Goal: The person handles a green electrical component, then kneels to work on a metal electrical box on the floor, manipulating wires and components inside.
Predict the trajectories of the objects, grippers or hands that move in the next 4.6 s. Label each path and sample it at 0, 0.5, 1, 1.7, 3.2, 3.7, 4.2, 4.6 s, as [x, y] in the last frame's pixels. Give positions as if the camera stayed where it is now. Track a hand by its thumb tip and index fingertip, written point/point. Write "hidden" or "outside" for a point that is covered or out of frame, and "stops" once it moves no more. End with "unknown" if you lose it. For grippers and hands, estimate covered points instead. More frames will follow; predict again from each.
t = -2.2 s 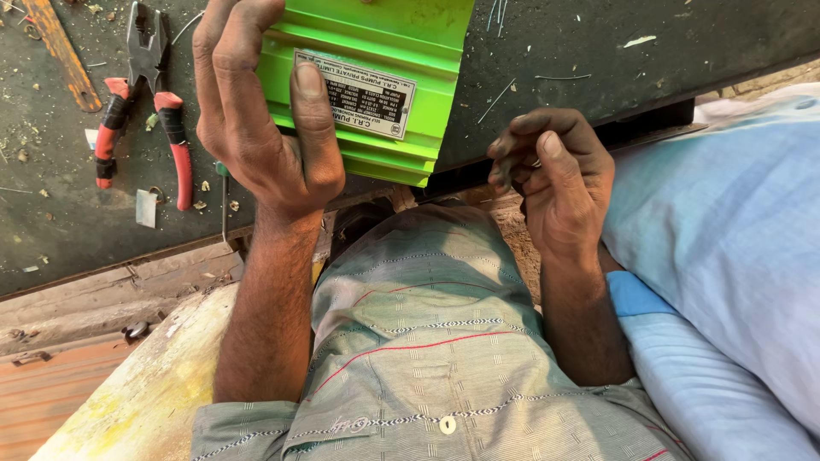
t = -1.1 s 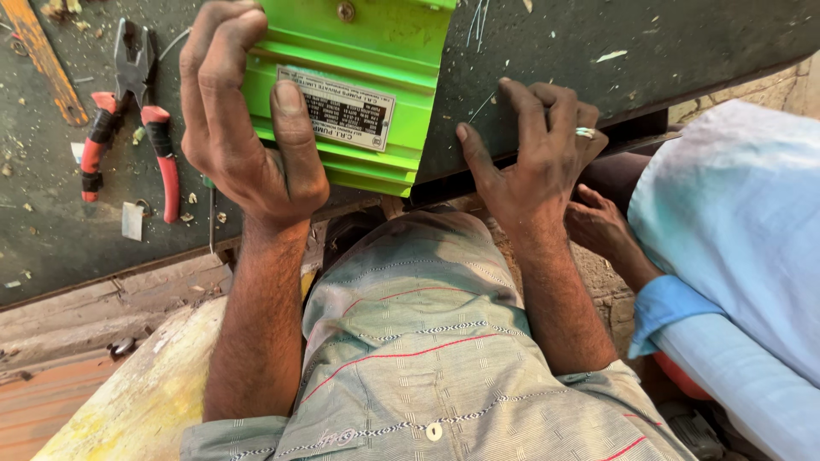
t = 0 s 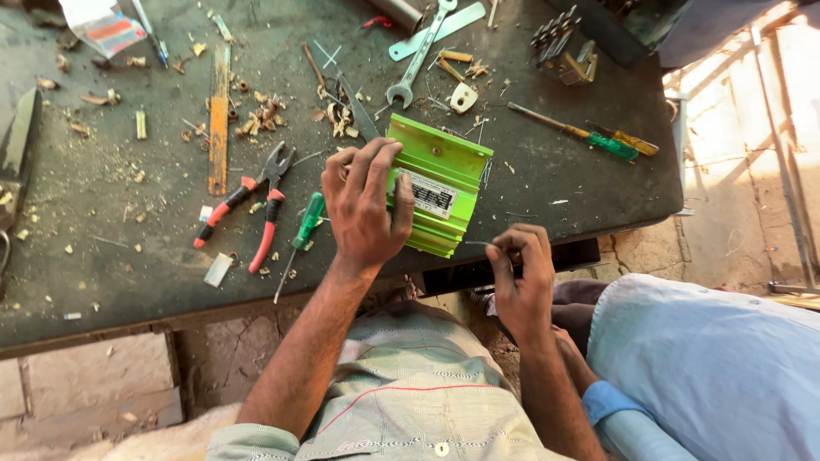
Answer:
short thin wire piece: [479, 243] [442, 283] [386, 333] [327, 357] [278, 375] [277, 365] [263, 358] [248, 360]
left hand: [403, 176]/[393, 145] [431, 292]/[437, 281] [373, 333]/[388, 328] [304, 363]/[299, 354] [268, 375]/[271, 363] [260, 366]/[259, 357] [254, 346]/[246, 342] [250, 324]/[246, 318]
right hand: [491, 247]/[500, 246] [445, 289]/[455, 285] [386, 342]/[399, 337] [358, 361]/[369, 357] [295, 373]/[309, 371] [302, 362]/[316, 360] [283, 366]/[295, 367] [264, 374]/[274, 373]

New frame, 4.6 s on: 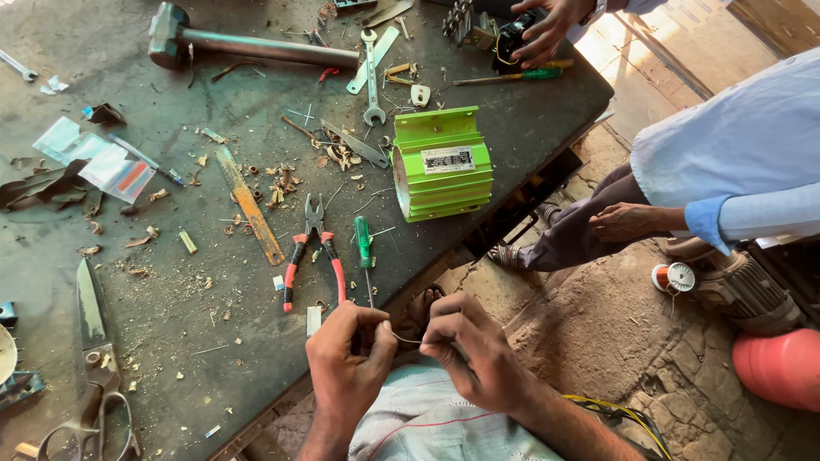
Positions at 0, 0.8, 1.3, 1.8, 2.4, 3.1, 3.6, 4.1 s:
green finned motor housing: [441, 164] [441, 164] [441, 164] [441, 164] [441, 164] [441, 164] [441, 165] [434, 181]
short thin wire piece: [406, 339] [437, 316] [427, 332] hidden hidden hidden hidden hidden
left hand: [385, 321]/[380, 317] [418, 330]/[414, 322] [408, 331]/[404, 323] [396, 325]/[394, 317] [449, 233]/[443, 214] [485, 224]/[411, 219] [495, 218]/[429, 197] [434, 209]/[398, 179]
right hand: [423, 345]/[432, 336] [449, 313]/[459, 303] [440, 335]/[443, 325] outside/[624, 457] [519, 212]/[521, 190] [490, 107]/[486, 88] [465, 124]/[457, 120] [483, 181]/[476, 133]

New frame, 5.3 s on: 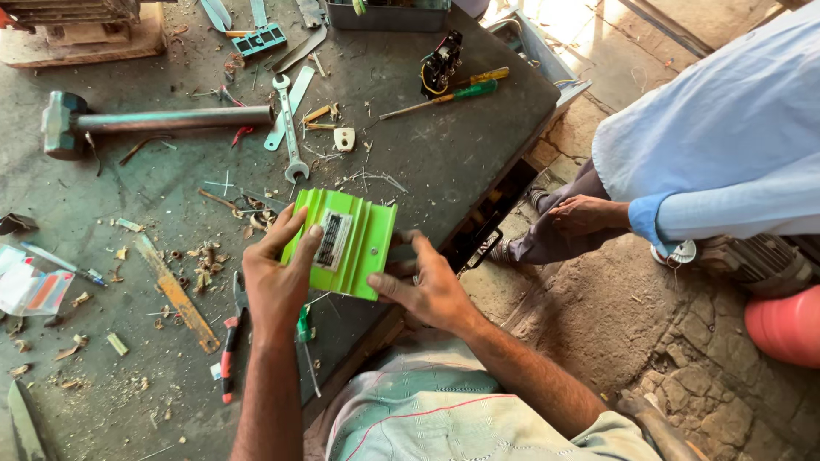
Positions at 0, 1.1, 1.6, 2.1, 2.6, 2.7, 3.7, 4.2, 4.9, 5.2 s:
green finned motor housing: [338, 245] [364, 256] [362, 260] [363, 257] [360, 254] [361, 253] [365, 254] [367, 254] [378, 257] [379, 255]
left hand: [317, 232]/[301, 207] [340, 220]/[316, 206] [334, 209]/[315, 195] [354, 201]/[349, 174] [343, 202]/[340, 174] [343, 202]/[340, 174] [347, 205]/[342, 178] [352, 207]/[347, 177] [366, 207]/[358, 177] [368, 206]/[356, 176]
right hand: [376, 279]/[390, 242] [349, 218]/[335, 191] [357, 218]/[347, 192] [373, 225]/[363, 188] [374, 219]/[363, 187] [374, 219]/[362, 187] [376, 223]/[370, 193] [377, 223]/[370, 193] [388, 219]/[376, 191] [388, 219]/[378, 191]

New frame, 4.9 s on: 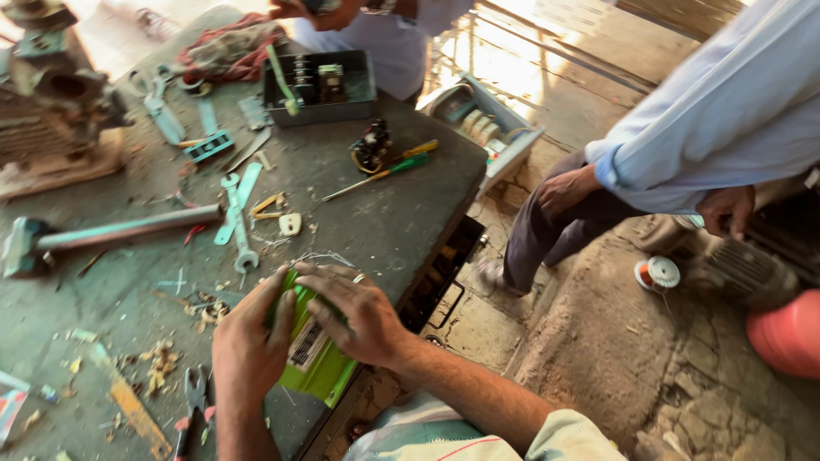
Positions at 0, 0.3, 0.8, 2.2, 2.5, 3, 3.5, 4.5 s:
green finned motor housing: [311, 341] [311, 339] [311, 340] [314, 340] [310, 341] [301, 334] [296, 329] [294, 331]
left hand: [291, 295]/[283, 267] [292, 294]/[281, 266] [293, 294]/[281, 268] [295, 296]/[283, 267] [294, 296]/[286, 269] [265, 310]/[259, 289] [262, 334]/[256, 312] [263, 339]/[262, 318]
right hand: [312, 304]/[300, 278] [313, 303]/[303, 278] [314, 303]/[303, 277] [316, 304]/[306, 280] [318, 304]/[307, 278] [321, 290]/[302, 275] [307, 323]/[291, 278] [315, 309]/[286, 295]

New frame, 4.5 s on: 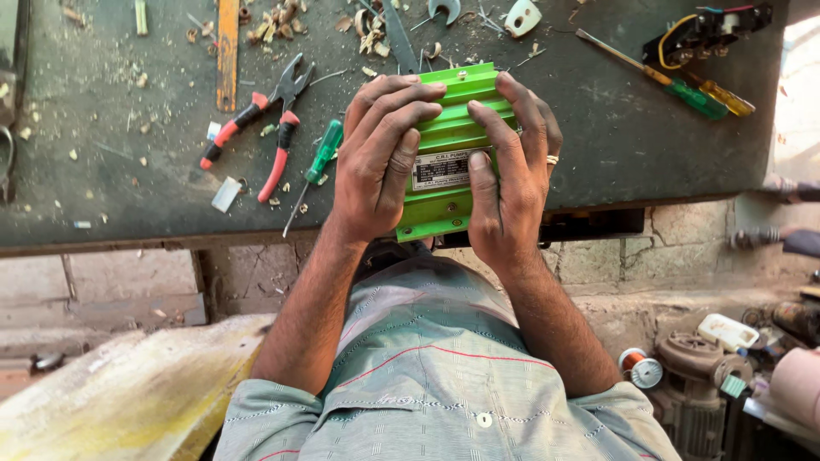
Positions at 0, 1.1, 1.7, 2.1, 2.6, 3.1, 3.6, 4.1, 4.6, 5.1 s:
green finned motor housing: [445, 154] [439, 161] [444, 169] stops
left hand: [416, 131]/[433, 106] [423, 144]/[439, 124] [424, 153]/[441, 133] [425, 153]/[443, 133] [424, 153]/[444, 137] [424, 152]/[445, 134] [424, 155]/[444, 139] stops
right hand: [480, 154]/[474, 109] [491, 153]/[485, 114] [496, 157]/[488, 120] [491, 158]/[485, 121] [491, 163]/[488, 123] [490, 161]/[488, 120] [490, 162]/[487, 122] [491, 164]/[489, 123] stops

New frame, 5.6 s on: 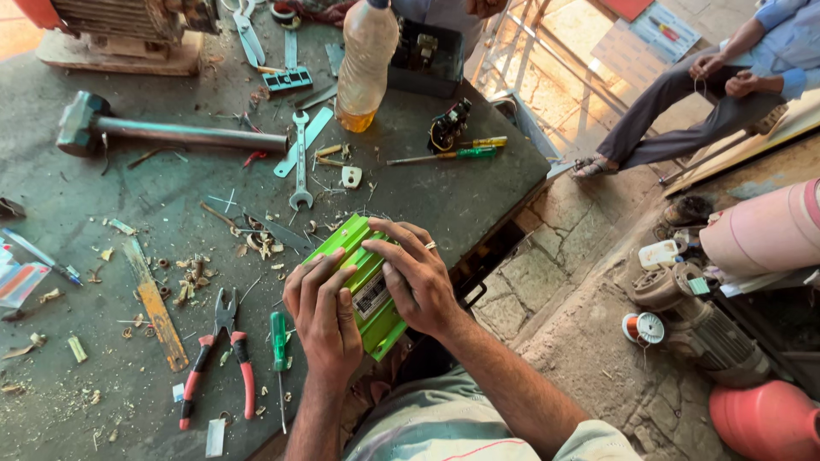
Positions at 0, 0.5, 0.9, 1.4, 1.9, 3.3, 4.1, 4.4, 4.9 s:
right hand: [390, 262]/[370, 241] [389, 262]/[369, 241] [390, 263]/[369, 242] [390, 263]/[371, 242] [391, 264]/[372, 244] [487, 174]/[437, 166] [455, 223]/[428, 207] [435, 239]/[415, 212] [391, 273]/[385, 235]

